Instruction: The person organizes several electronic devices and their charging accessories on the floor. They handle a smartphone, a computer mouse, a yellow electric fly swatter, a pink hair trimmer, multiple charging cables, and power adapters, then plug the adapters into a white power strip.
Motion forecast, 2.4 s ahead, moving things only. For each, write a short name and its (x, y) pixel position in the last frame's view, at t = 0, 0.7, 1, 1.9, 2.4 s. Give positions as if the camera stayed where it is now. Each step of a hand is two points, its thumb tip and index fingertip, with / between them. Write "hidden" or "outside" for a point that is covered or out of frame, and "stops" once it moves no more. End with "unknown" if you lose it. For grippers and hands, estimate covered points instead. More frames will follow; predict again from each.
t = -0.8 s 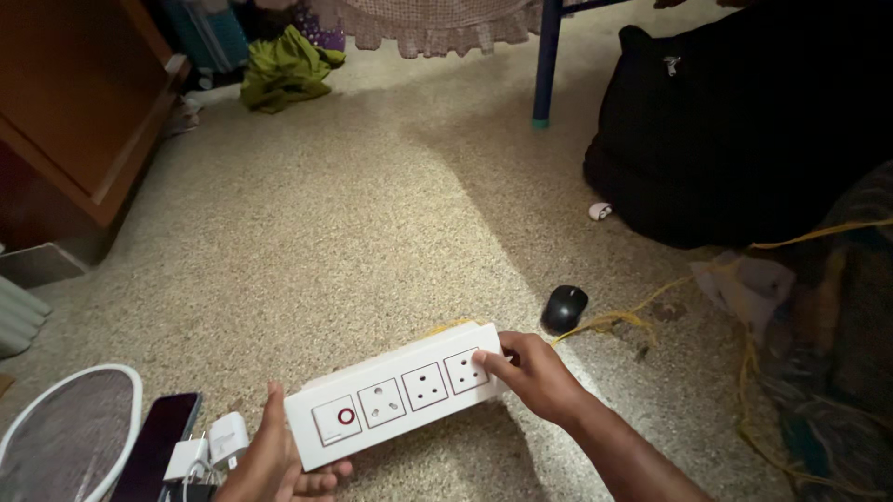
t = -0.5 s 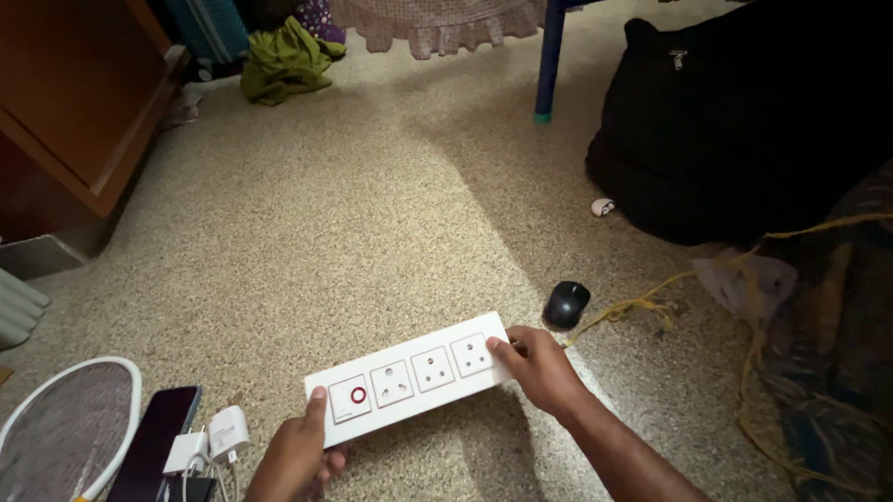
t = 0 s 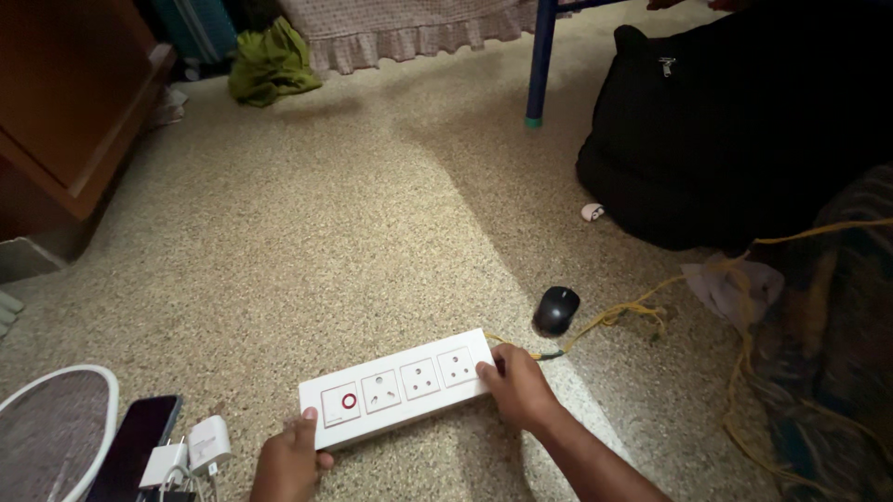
black computer mouse: (555, 311) (548, 302) (546, 301) (262, 490) outside
left hand: (313, 411)/(327, 436) (322, 403)/(341, 424) (312, 404)/(325, 428) (185, 405)/(202, 423) (258, 391)/(249, 383)
right hand: (481, 366)/(485, 365) (535, 296)/(566, 277) (528, 303)/(554, 282) outside/(266, 468) (304, 478)/(316, 423)

